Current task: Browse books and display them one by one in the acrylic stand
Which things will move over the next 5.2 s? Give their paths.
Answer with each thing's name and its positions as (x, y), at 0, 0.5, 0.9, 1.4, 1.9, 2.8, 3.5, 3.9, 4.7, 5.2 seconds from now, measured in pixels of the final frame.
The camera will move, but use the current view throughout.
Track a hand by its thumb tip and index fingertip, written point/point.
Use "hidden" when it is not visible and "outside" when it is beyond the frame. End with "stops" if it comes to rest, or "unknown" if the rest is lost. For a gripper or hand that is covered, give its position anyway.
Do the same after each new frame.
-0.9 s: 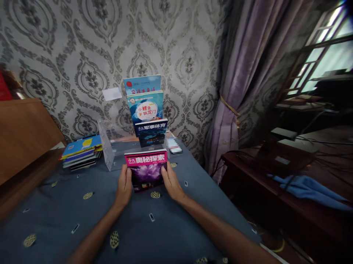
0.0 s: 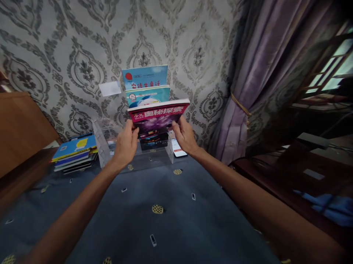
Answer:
pink and purple book: (158, 120) (156, 134) stops
left hand: (138, 128)/(138, 128) (140, 137)/(141, 135) (140, 136)/(139, 135) (140, 133)/(139, 133) (141, 134)/(141, 135) (142, 135)/(141, 136) (142, 135)/(141, 137) (140, 132)/(140, 134) (137, 149)/(138, 145) (89, 159)/(89, 154)
right hand: (173, 120)/(168, 118) (168, 133)/(168, 131) (169, 134)/(167, 130) (170, 130)/(168, 131) (170, 130)/(166, 129) (170, 130)/(167, 132) (160, 123)/(153, 112) (164, 123)/(155, 114) (159, 165)/(149, 160) (147, 195)/(141, 190)

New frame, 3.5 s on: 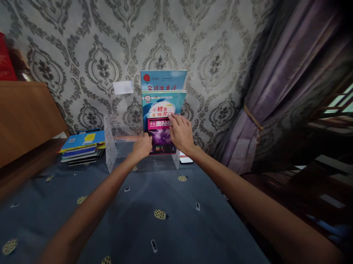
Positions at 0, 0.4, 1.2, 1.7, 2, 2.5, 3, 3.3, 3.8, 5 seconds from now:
blue book with yellow heart: (84, 140) (84, 140) (84, 140) (84, 140) (84, 141) (81, 141) (78, 153) (82, 199) (84, 199) (165, 215)
left hand: (150, 137)/(149, 138) (149, 133)/(149, 135) (145, 151)/(146, 146) (96, 154)/(96, 149) (99, 144)/(92, 138) (95, 140)/(92, 139) (74, 169)/(82, 158) (53, 232)/(61, 203) (74, 204)/(74, 191) (111, 189)/(107, 179)
right hand: (171, 127)/(165, 116) (175, 127)/(167, 117) (166, 169)/(157, 163) (150, 198)/(144, 192) (151, 199)/(145, 193) (151, 199)/(144, 193) (150, 199)/(144, 193) (150, 200)/(143, 194) (150, 201)/(144, 195) (175, 178)/(170, 173)

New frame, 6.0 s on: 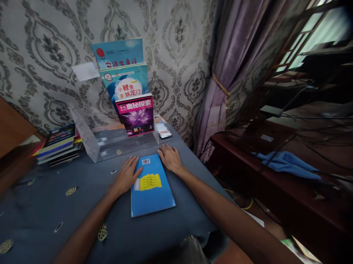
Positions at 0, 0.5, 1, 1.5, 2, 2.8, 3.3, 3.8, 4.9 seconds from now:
left hand: (141, 167)/(139, 158) (137, 166)/(137, 161) (132, 163)/(133, 162) (132, 164)/(134, 163) (132, 164)/(134, 162) (136, 168)/(145, 158) (145, 166)/(148, 157) stops
right hand: (159, 150)/(159, 150) (157, 153)/(155, 154) (153, 156)/(150, 153) (142, 169)/(137, 161) (146, 162)/(144, 155) (148, 161)/(144, 153) (148, 161)/(144, 153) (147, 161)/(144, 153) (156, 181)/(149, 171)

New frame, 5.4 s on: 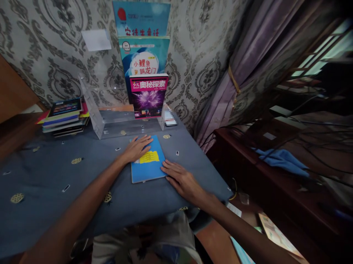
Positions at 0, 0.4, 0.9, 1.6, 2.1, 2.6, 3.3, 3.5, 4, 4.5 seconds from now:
blue book with yellow heart: (147, 158) (147, 158) (147, 158) (147, 158) (147, 158) (147, 158) (147, 158) (148, 157) (139, 162) (136, 158)
left hand: (149, 147)/(153, 140) (153, 152)/(157, 146) (164, 179)/(163, 166) (162, 170)/(159, 170) (163, 174)/(160, 168) (146, 158)/(149, 151) (142, 150)/(143, 142) (142, 150)/(142, 142) (141, 147)/(144, 144) (153, 158)/(148, 149)
right hand: (167, 178)/(157, 168) (166, 177)/(157, 168) (169, 177)/(161, 167) (175, 173)/(164, 163) (176, 174)/(163, 170) (168, 169)/(159, 168) (151, 143)/(146, 139) (153, 141)/(147, 137) (154, 134)/(151, 135) (156, 135)/(153, 139)

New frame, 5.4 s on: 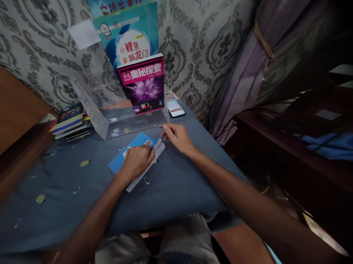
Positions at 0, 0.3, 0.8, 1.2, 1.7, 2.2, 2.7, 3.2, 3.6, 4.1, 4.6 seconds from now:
blue book with yellow heart: (135, 158) (134, 158) (131, 161) (131, 161) (131, 161) (131, 161) (133, 161) (136, 157) (139, 144) (138, 170) (138, 167)
left hand: (152, 150)/(150, 152) (156, 154)/(151, 152) (136, 173)/(137, 160) (134, 189)/(137, 170) (131, 180)/(136, 170) (131, 178)/(135, 168) (129, 162)/(121, 151) (130, 159)/(124, 150) (126, 141)/(122, 135) (111, 164)/(120, 163) (121, 162)/(123, 156)
right hand: (161, 124)/(157, 129) (155, 135)/(153, 141) (155, 140)/(154, 143) (151, 146)/(148, 145) (138, 174)/(132, 175) (140, 165)/(136, 165) (147, 153)/(142, 151) (148, 148)/(149, 132) (157, 133)/(159, 130) (151, 174)/(145, 169) (127, 158)/(118, 154)

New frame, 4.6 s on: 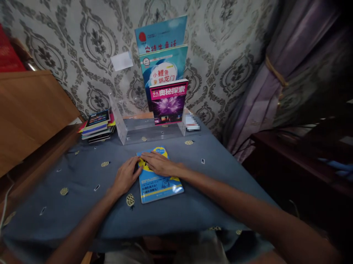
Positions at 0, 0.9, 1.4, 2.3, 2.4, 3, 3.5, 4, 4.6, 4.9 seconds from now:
left hand: (141, 166)/(142, 161) (148, 157)/(153, 151) (162, 168)/(173, 164) (177, 194)/(179, 185) (176, 193)/(180, 185) (174, 199)/(177, 184) (144, 165)/(146, 154) (140, 160)/(144, 153) stops
right hand: (146, 164)/(138, 158) (165, 146)/(158, 141) (164, 149)/(158, 143) (165, 163)/(158, 154) (168, 170)/(160, 158) (176, 188)/(167, 168) (176, 190)/(167, 168) (147, 187)/(140, 175) (147, 195)/(139, 180) (158, 156)/(155, 149)

